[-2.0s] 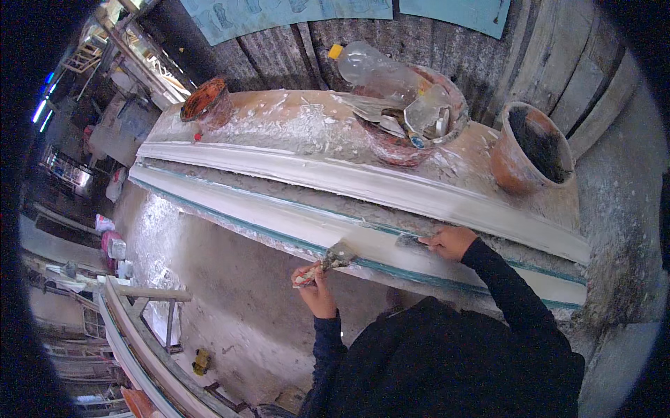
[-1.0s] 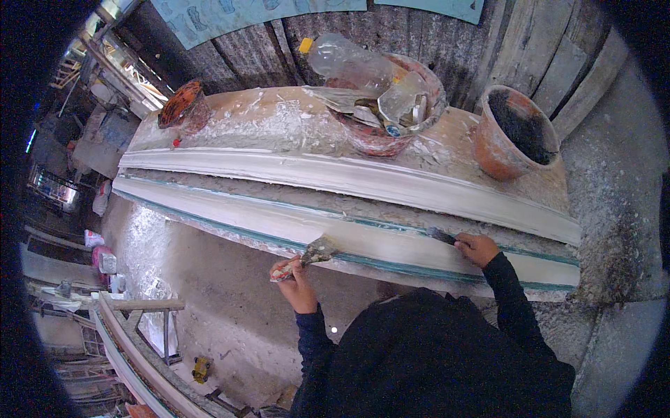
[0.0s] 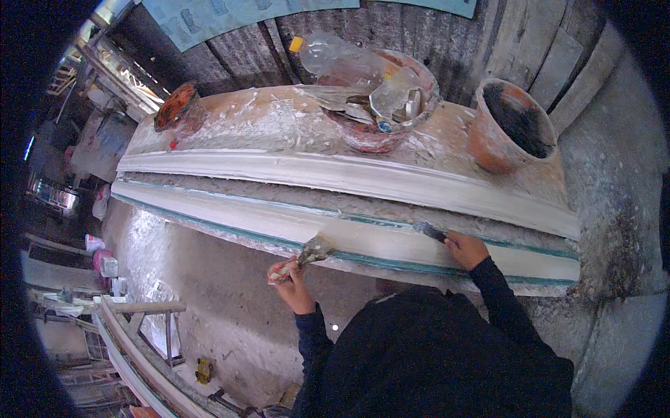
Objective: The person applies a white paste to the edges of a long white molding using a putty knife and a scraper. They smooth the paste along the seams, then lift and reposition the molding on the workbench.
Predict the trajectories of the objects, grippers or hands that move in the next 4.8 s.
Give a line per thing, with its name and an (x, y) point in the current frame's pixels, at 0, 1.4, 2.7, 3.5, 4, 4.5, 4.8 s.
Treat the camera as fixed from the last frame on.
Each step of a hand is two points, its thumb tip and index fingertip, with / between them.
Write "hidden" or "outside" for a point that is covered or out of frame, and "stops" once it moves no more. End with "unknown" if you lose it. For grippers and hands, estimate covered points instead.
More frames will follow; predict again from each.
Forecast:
wide plaster-caked brush with a pale handle: (305, 257) (307, 259) (305, 257) (280, 233) (264, 237) stops
narrow dark putty knife: (434, 233) (432, 230) (382, 221) (348, 218) (346, 217) (363, 222) (354, 220)
left hand: (290, 264)/(280, 263) (297, 266)/(287, 267) (296, 264)/(285, 263) (274, 235)/(266, 229) (255, 239)/(248, 235) (255, 241)/(248, 238) (254, 243)/(248, 241)
right hand: (447, 241)/(450, 240) (443, 236)/(444, 233) (394, 228)/(398, 225) (358, 226)/(366, 223) (358, 226)/(363, 222) (370, 230)/(371, 223) (363, 227)/(364, 222)

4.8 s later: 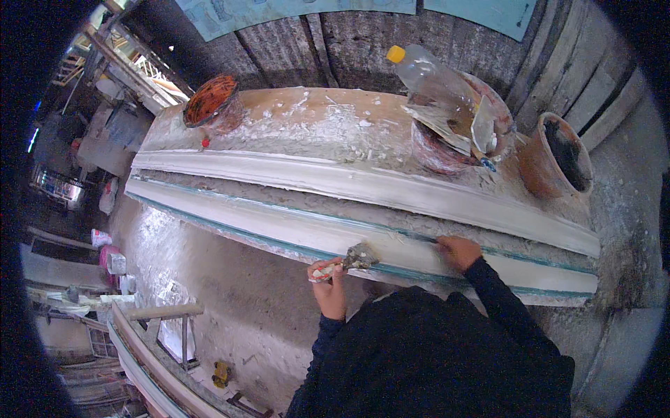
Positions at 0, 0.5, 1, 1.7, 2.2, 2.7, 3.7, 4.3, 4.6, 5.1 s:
narrow dark putty knife: (429, 240) (386, 230) (372, 227) (446, 248) (392, 237) (387, 236) (410, 241) (428, 245) (365, 230) (375, 232)
left hand: (337, 266)/(326, 263) (331, 270)/(319, 267) (326, 270)/(316, 267) (324, 269)/(313, 266) (323, 266)/(312, 262) (323, 267)/(313, 265) (323, 268)/(313, 266) (326, 270)/(315, 268) (326, 269)/(315, 267) (330, 273)/(320, 272)
right hand: (440, 248)/(438, 242) (400, 239)/(401, 237) (386, 239)/(387, 235) (469, 260)/(457, 251) (411, 244)/(405, 239) (407, 243)/(401, 239) (430, 249)/(423, 244) (444, 251)/(440, 247) (380, 236)/(377, 232) (394, 239)/(392, 235)

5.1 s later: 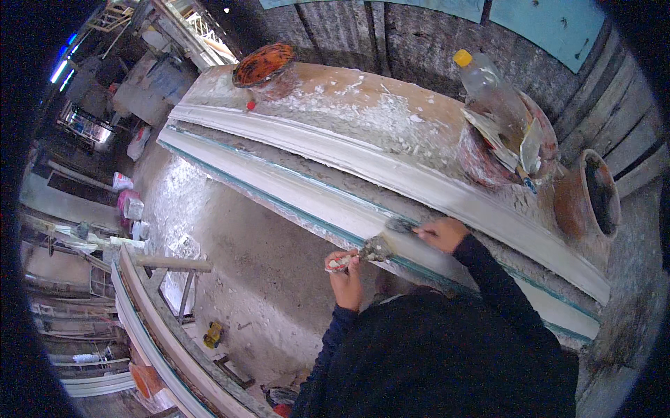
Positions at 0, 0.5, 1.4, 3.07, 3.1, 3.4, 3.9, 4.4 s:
narrow dark putty knife: (405, 227) (397, 223) (375, 214) (398, 227) (398, 227) (375, 214) (457, 249) (454, 243)
right hand: (423, 238)/(420, 233) (412, 232)/(410, 228) (389, 222)/(389, 216) (410, 233)/(406, 229) (414, 235)/(411, 231) (390, 221)/(389, 217) (474, 261)/(469, 255) (468, 249)/(466, 252)

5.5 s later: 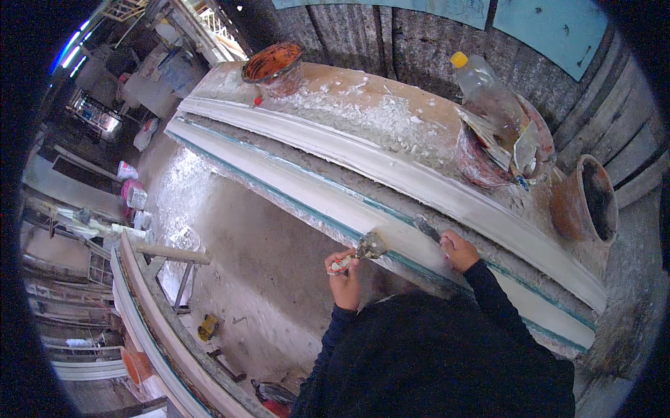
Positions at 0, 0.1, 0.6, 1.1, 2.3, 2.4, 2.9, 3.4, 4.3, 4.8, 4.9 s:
wide plaster-caked brush with a pale handle: (359, 253) (362, 254) (355, 257) (304, 219) (286, 195) (284, 195) (282, 197) (281, 196) (275, 194) (268, 190) (268, 188)
narrow dark putty knife: (430, 231) (430, 230) (351, 190) (395, 210) (387, 213) (361, 198) (397, 223) (366, 205) (359, 206) (353, 203) (330, 191)
left hand: (356, 259)/(343, 255) (358, 262)/(345, 258) (356, 262)/(343, 256) (297, 228)/(287, 221) (278, 199)/(269, 197) (276, 199)/(266, 195) (272, 202)/(263, 199) (272, 199)/(264, 196) (263, 199)/(257, 198) (256, 194)/(250, 194) (257, 193)/(251, 192)
right hand: (442, 239)/(441, 242) (441, 237)/(440, 237) (361, 195)/(365, 195) (405, 215)/(410, 213) (397, 220)/(406, 222) (369, 204)/(377, 207) (415, 235)/(408, 225) (383, 216)/(375, 208) (378, 214)/(369, 209) (371, 211)/(363, 206) (344, 199)/(339, 194)

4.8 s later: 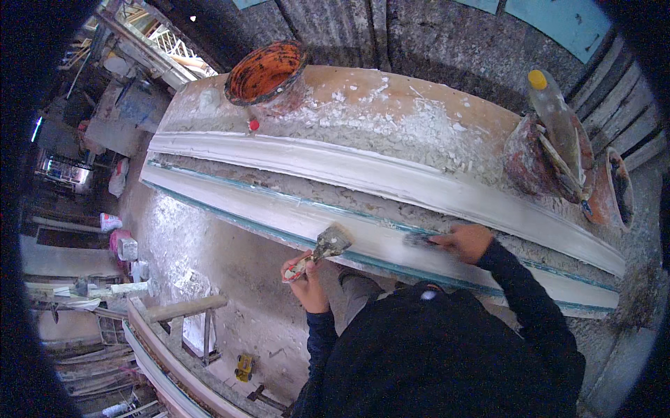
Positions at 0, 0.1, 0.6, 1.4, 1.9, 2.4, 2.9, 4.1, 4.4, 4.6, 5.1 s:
narrow dark putty knife: (422, 241) (393, 232) (427, 241) (375, 224) (369, 224) (365, 223) (419, 232) (419, 232) (360, 215) (408, 227) (341, 209)
right hand: (446, 248)/(433, 242) (414, 240)/(403, 233) (445, 247)/(436, 241) (398, 234)/(388, 228) (395, 234)/(384, 228) (388, 233)/(379, 226) (432, 242)/(436, 239) (431, 243)/(436, 240) (377, 226)/(381, 224) (422, 238)/(426, 235) (355, 217)/(359, 213)

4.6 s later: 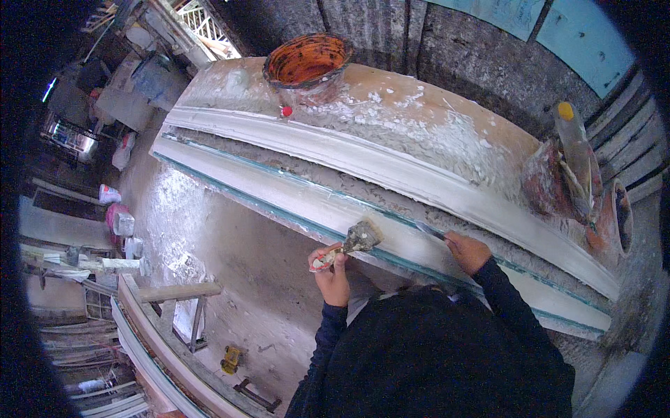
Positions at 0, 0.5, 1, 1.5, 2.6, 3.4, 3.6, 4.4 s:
wide plaster-caked brush with a pale handle: (349, 246) (345, 242) (286, 205) (277, 190) (237, 202) (237, 196) stops
narrow dark putty knife: (432, 231) (370, 207) (380, 211) (387, 214) (405, 226) (373, 216) (317, 193) (397, 225)
left hand: (340, 254)/(327, 250) (336, 250)/(322, 247) (278, 210)/(267, 206) (266, 196)/(258, 191) (227, 209)/(221, 207) (228, 200)/(222, 198) stops
right hand: (445, 243)/(448, 241) (383, 216)/(387, 213) (393, 219)/(397, 219) (399, 222)/(403, 223) (420, 235)/(416, 228) (386, 225)/(385, 217) (333, 203)/(333, 197) (413, 237)/(405, 228)

